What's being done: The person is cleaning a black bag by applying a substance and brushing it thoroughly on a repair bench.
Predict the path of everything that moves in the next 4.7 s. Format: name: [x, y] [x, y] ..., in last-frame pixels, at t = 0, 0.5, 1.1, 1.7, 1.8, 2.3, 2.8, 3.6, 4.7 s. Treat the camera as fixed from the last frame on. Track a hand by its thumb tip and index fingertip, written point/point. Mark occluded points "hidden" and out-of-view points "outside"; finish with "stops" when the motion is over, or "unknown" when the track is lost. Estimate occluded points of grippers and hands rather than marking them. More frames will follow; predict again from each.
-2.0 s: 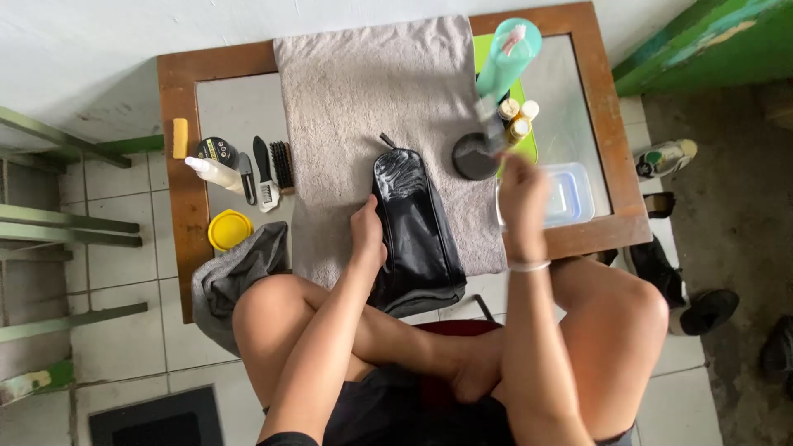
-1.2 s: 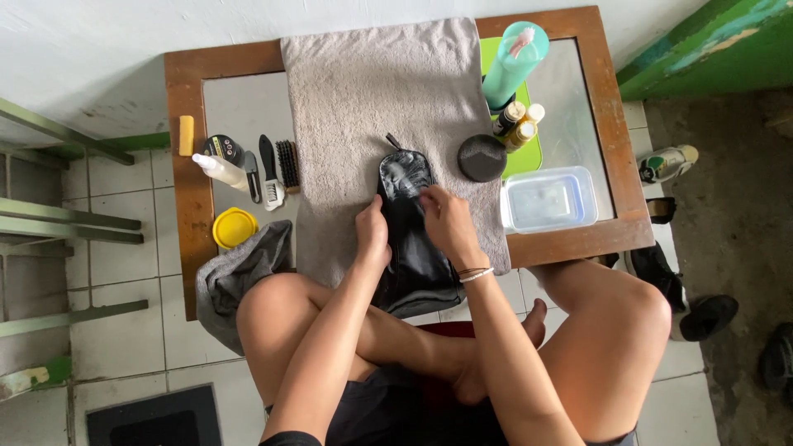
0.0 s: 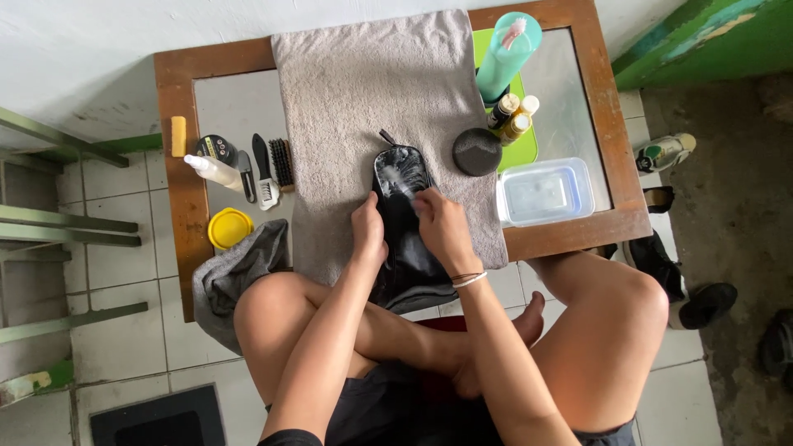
toothbrush: [411, 196] [402, 208] [403, 211] [408, 206] [403, 210] [419, 201] [426, 197] [405, 185] [540, 34]
right hand: [417, 203]/[414, 199] [406, 223]/[402, 220] [411, 227]/[408, 225] [416, 226]/[412, 224] [410, 228]/[407, 224] [429, 216]/[423, 210] [429, 210]/[425, 207] [413, 200]/[413, 200] [557, 43]/[554, 58]

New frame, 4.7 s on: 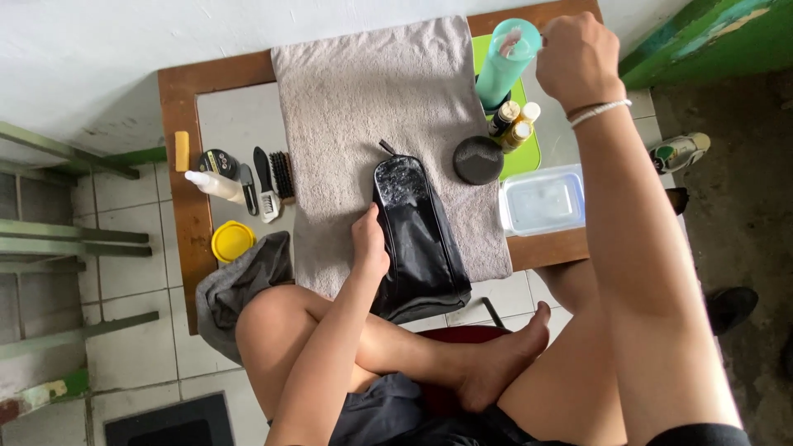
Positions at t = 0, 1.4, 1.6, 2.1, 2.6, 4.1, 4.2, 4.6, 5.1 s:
toothbrush: [538, 40] [409, 186] [410, 207] [414, 229] [432, 229] [436, 251] [442, 249] [409, 266] [394, 205]
left hand: [373, 207]/[373, 211] [378, 198]/[372, 205] [375, 203]/[370, 211] [377, 203]/[377, 208] [375, 205]/[374, 213] [375, 211]/[398, 224] [374, 213]/[397, 225] [371, 211]/[401, 223] [350, 255]/[370, 231]
right hand: [555, 49]/[553, 63] [421, 198]/[420, 199] [419, 222]/[418, 221] [425, 249]/[421, 247] [441, 247]/[439, 245] [441, 270]/[435, 266] [445, 271]/[440, 266] [423, 278]/[418, 275] [402, 221]/[401, 222]

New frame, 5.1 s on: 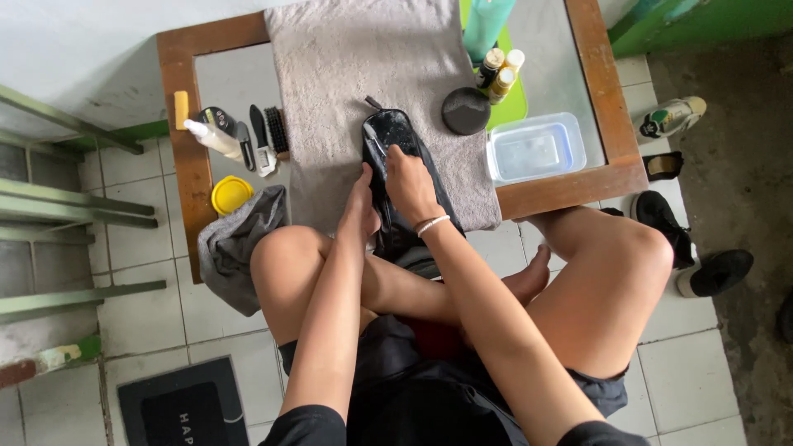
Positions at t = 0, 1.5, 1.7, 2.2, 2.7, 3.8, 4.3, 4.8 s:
toothbrush: [384, 150] [406, 187] [400, 159] [411, 182] [419, 184] [402, 133] [383, 136] [381, 137]
left hand: [346, 209]/[365, 188] [363, 153]/[381, 178] [365, 164]/[375, 189] [361, 159]/[369, 183] [361, 154]/[372, 182] [366, 150]/[372, 182] stops
right hand: [392, 165]/[391, 167] [414, 200]/[412, 198] [408, 172]/[405, 171] [423, 192]/[419, 195] [430, 195]/[423, 197] [403, 149]/[400, 147] [392, 143]/[389, 141] [396, 136]/[390, 137]

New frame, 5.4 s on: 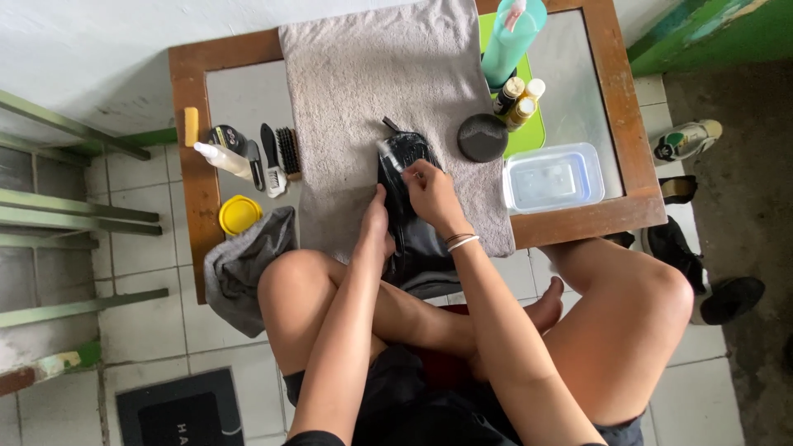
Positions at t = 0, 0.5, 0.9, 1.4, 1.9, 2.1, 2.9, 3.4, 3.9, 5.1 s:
toothbrush: [398, 166] [400, 185] [408, 198] [408, 225] [416, 218] [437, 216] [440, 188] [437, 172] [429, 153] [420, 194]
right hand: [410, 176]/[407, 175] [408, 197]/[407, 196] [414, 213]/[410, 212] [414, 236]/[414, 238] [425, 232]/[424, 235] [448, 237]/[446, 233] [454, 213]/[448, 209] [445, 190]/[445, 192] [429, 169]/[429, 170] [429, 205]/[426, 209]

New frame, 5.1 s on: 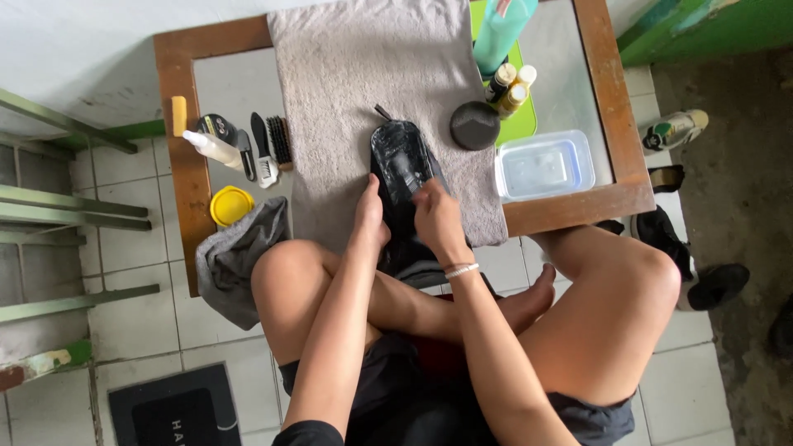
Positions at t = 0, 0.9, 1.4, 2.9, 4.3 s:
toothbrush: [413, 183] [409, 222] [437, 212] [403, 158] [421, 160]
left hand: [370, 171]/[373, 198] [373, 168]/[382, 192] [372, 163]/[384, 186] [353, 222]/[366, 207] [375, 174]/[370, 190]
right hand: [422, 194]/[420, 198] [419, 237]/[418, 236] [441, 232]/[435, 230] [412, 176]/[412, 180] [441, 151]/[441, 150]

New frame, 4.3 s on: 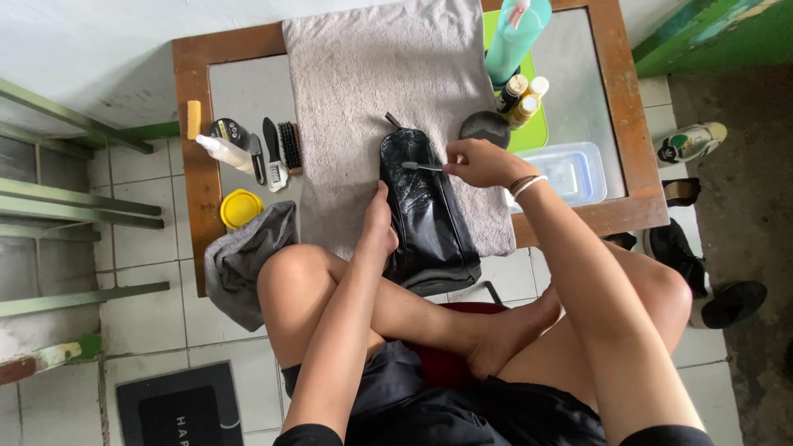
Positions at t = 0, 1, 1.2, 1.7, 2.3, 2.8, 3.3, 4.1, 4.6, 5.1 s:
toothbrush: [429, 167] [449, 169] [446, 176] [454, 196] [455, 191] [441, 180] [423, 171] [542, 60] [562, 10] hidden
left hand: [382, 180]/[377, 195] [380, 183]/[379, 197] [380, 184]/[379, 199] [382, 178]/[383, 200] [380, 178]/[382, 199] [379, 180]/[380, 202] [380, 179]/[381, 200] [382, 176]/[382, 199] [381, 175]/[382, 200] [384, 169]/[389, 184]
right hand: [449, 159]/[449, 158] [460, 171]/[468, 179] [463, 184]/[470, 188] [468, 191]/[479, 195] [472, 186]/[478, 193] [458, 184]/[458, 192] [439, 170]/[443, 178] [561, 60]/[541, 63] [605, 2]/outside [359, 187]/[344, 174]

